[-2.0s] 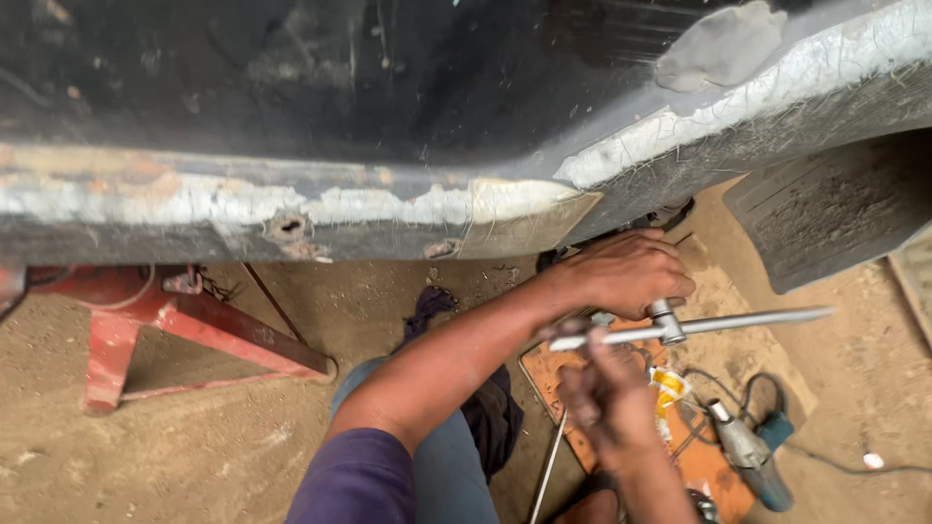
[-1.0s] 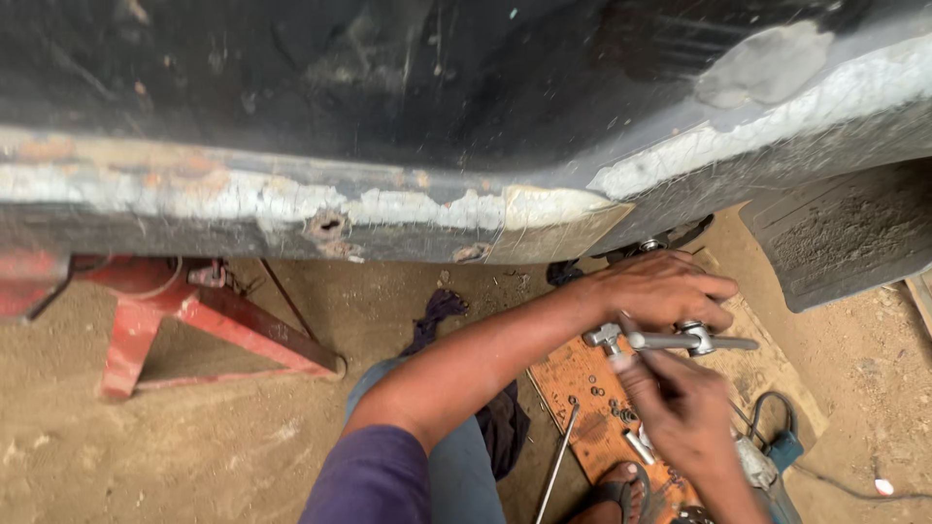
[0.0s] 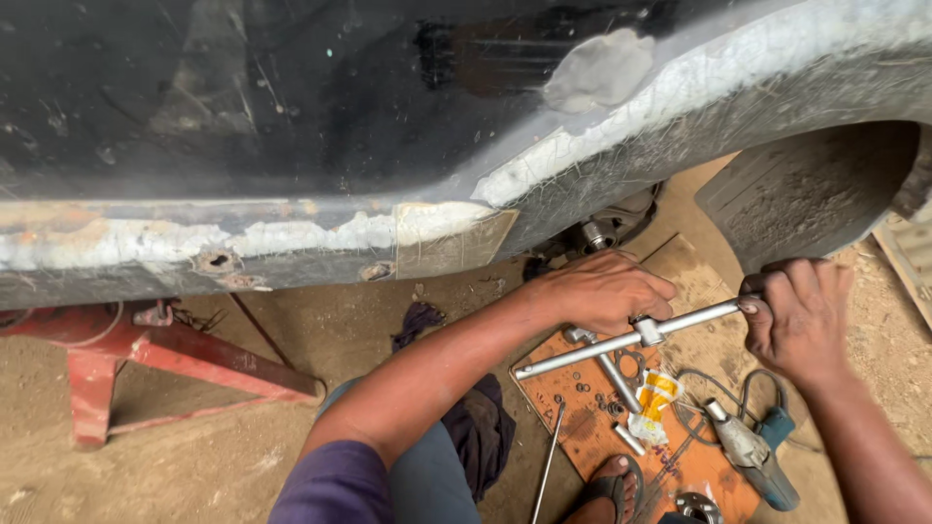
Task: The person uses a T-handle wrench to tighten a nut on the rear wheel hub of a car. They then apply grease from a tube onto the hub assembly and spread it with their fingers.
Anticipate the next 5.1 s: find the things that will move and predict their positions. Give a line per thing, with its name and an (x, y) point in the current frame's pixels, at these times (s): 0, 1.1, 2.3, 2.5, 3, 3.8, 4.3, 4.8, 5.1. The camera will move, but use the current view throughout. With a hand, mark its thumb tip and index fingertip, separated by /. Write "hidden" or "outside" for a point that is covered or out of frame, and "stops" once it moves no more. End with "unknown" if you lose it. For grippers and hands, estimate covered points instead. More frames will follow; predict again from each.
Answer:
steel T-handle socket wrench: (648, 330) (669, 333) (663, 330) (650, 330) (640, 348) (627, 338) (626, 339) (629, 329) (633, 322)
left hand: (623, 314)/(644, 320) (655, 333)/(708, 319) (627, 304)/(646, 315) (615, 308)/(630, 317) (608, 307)/(634, 308) (642, 292)/(663, 278) (643, 281)/(668, 277) (628, 274)/(688, 265) (639, 326)/(678, 260)
right hand: (738, 296)/(746, 293) (614, 380)/(632, 350) (576, 392)/(579, 372) (583, 399)/(597, 373) (614, 363)/(655, 324) (626, 329)/(634, 304) (628, 331)/(631, 304) (616, 320)/(621, 301) (612, 307)/(623, 295)

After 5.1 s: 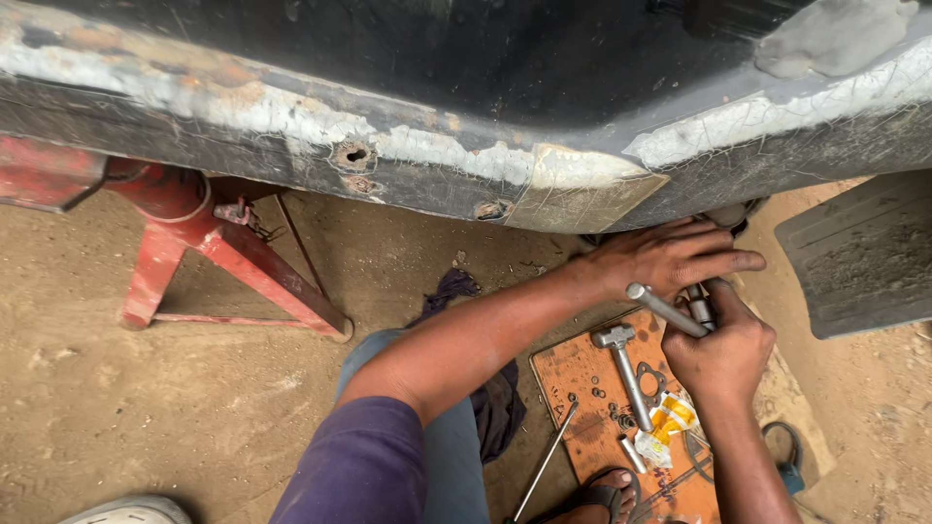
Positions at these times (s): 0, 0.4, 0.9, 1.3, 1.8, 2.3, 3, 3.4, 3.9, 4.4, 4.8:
steel T-handle socket wrench: (698, 319) (697, 313) (676, 302) (664, 300) (681, 312) (694, 318) (661, 289) (653, 328) (654, 322) (656, 326) (626, 354)
left hand: (698, 325)/(762, 262) (713, 310)/(749, 262) (620, 247)/(652, 228) (832, 359)/(852, 328) (547, 242)/(568, 261) (831, 232)/(804, 247) (910, 328)/(896, 291) (523, 258)/(554, 260) (495, 280)/(529, 279) (503, 286)/(533, 297) (457, 340)/(487, 317)
right hand: (680, 300)/(693, 289) (679, 304)/(696, 284) (664, 300)/(673, 257) (688, 283)/(683, 277) (745, 303)/(734, 294) (637, 323)/(637, 324) (573, 303)/(550, 292) (602, 297)/(567, 288) (742, 347)/(758, 313) (737, 304)/(776, 314) (737, 373)/(745, 372)

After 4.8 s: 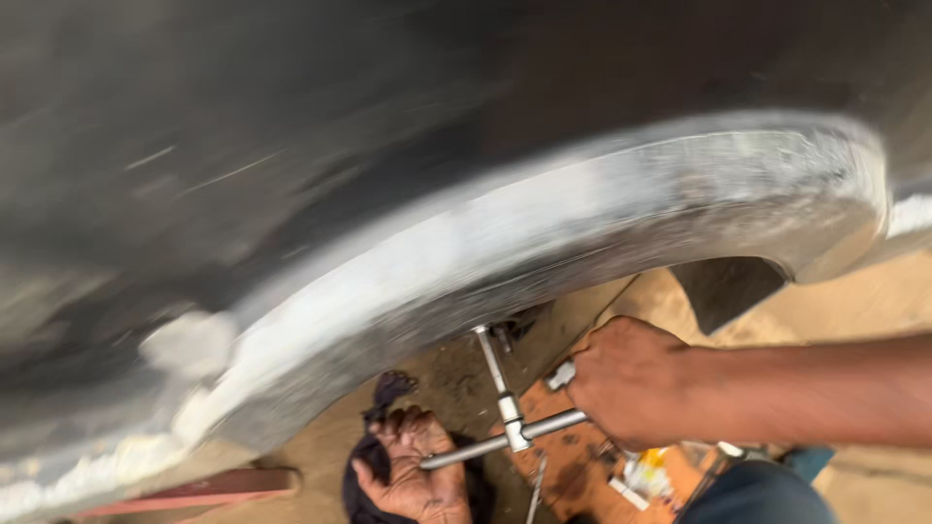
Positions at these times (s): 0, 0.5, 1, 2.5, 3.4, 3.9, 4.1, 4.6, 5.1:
steel T-handle socket wrench: (514, 428) (511, 434) (503, 427) (520, 430) (478, 417) (499, 392) (520, 391) (540, 458) (505, 404)
left hand: (345, 464)/(371, 429) (320, 472)/(347, 444) (291, 477)/(324, 452) (383, 410)/(382, 387) (357, 429)/(363, 401) (320, 425)/(326, 404) (325, 416)/(329, 400) (333, 415)/(338, 395) (333, 412)/(345, 392)
right hand: (629, 419)/(641, 412) (620, 423)/(650, 406) (634, 421)/(643, 398) (539, 461)/(494, 386) (501, 461)/(501, 417) (511, 426)/(501, 396) (555, 420)/(550, 396) (562, 476)/(548, 455) (506, 429)/(488, 383)

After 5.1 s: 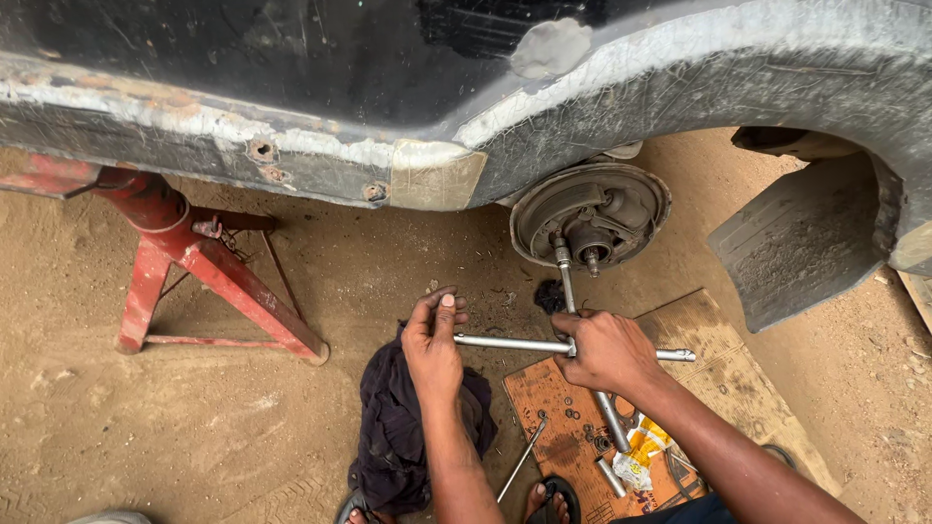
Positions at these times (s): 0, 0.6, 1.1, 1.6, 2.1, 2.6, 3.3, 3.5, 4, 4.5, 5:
steel T-handle socket wrench: (571, 344) (559, 337) (557, 355) (564, 358) (553, 343) (573, 405) (619, 322) (627, 315) (617, 304) (621, 315) (645, 238)
left hand: (448, 299)/(455, 292) (433, 301)/(458, 286) (407, 313)/(454, 314) (436, 292)/(480, 318) (427, 286)/(454, 293) (398, 340)/(432, 309) (443, 306)/(471, 273) (440, 298)/(467, 269) (451, 286)/(472, 273) (443, 287)/(470, 274) (441, 284)/(464, 273)
right hand: (569, 360)/(559, 326) (558, 350)/(557, 317) (619, 374)/(614, 369) (600, 391)/(593, 369) (551, 369)/(541, 313) (570, 426)/(554, 386) (608, 326)/(607, 314) (618, 313)/(615, 306) (624, 314)/(615, 296) (611, 314)/(611, 313) (628, 245)/(635, 237)

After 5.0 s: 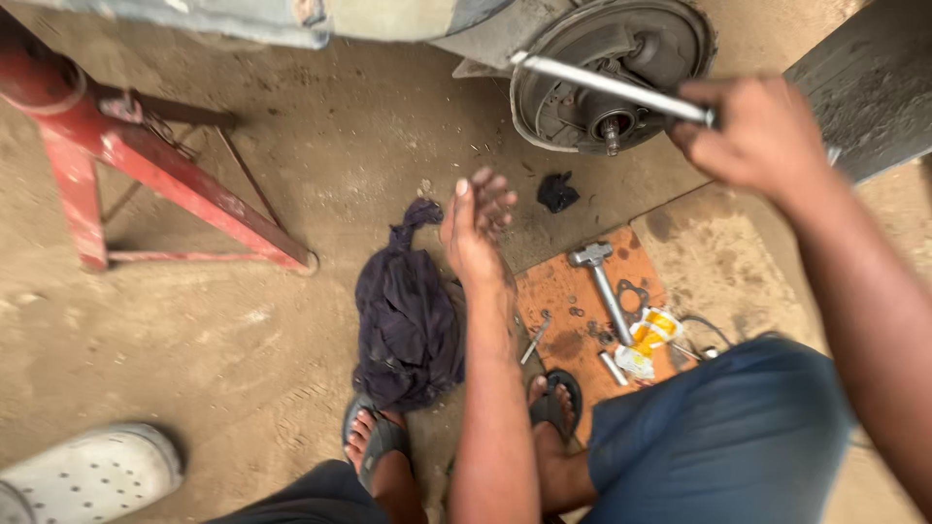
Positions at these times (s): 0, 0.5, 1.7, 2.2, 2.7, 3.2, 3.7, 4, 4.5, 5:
steel T-handle socket wrench: (706, 115) (632, 298) (650, 188) (656, 177) (655, 178) (657, 186) (645, 198) (639, 181) (689, 191) (652, 237)
left hand: (461, 180)/(484, 170) (640, 214)/(650, 211) (648, 157)/(654, 142) (529, 183)/(543, 172) (629, 144)/(642, 128) (625, 167)/(643, 141) (642, 164)/(654, 147) (641, 160)/(654, 137) (518, 162)/(541, 141) (474, 205)/(532, 179)
right hand: (686, 125)/(691, 117) (625, 305)/(639, 258) (635, 173)/(657, 135) (665, 177)/(669, 119) (641, 172)/(656, 125) (643, 182)/(670, 115) (648, 167)/(660, 115) (648, 157)/(650, 103) (659, 221)/(683, 137) (694, 261)/(710, 260)

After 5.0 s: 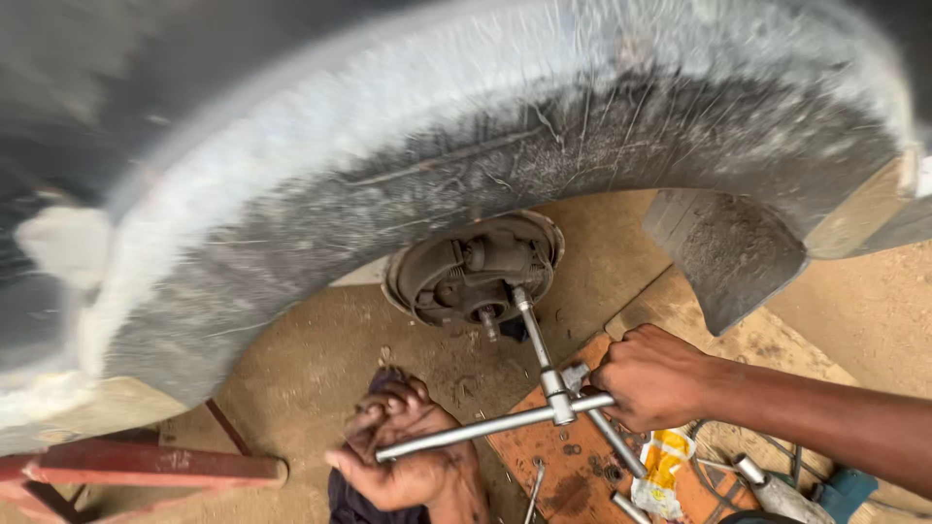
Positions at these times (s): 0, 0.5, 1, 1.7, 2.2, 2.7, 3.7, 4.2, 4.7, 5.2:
steel T-handle socket wrench: (559, 405) (565, 403) (590, 404) (599, 453) (565, 502) (565, 488) outside stops
yellow and white grease tube: (666, 466) (666, 466) (666, 466) (666, 466) (666, 466) (666, 466) (590, 439) (587, 492) (546, 409) (551, 359)
left hand: (332, 459)/(379, 421) (349, 428)/(390, 412) (406, 381)/(429, 379) (416, 424)/(432, 409) (540, 458)/(543, 453) (568, 476)/(550, 461) (572, 475)/(561, 420) (589, 492)/(578, 482) (541, 435)/(530, 424) (532, 416)/(527, 409)
right hand: (626, 407)/(644, 400) (616, 413)/(626, 399) (613, 416)/(603, 376) (568, 387)/(556, 385) (564, 446)/(546, 456) (634, 444)/(633, 444) (612, 433)/(610, 397) (575, 454)/(550, 403) (509, 360)/(528, 349) (537, 332)/(552, 299)

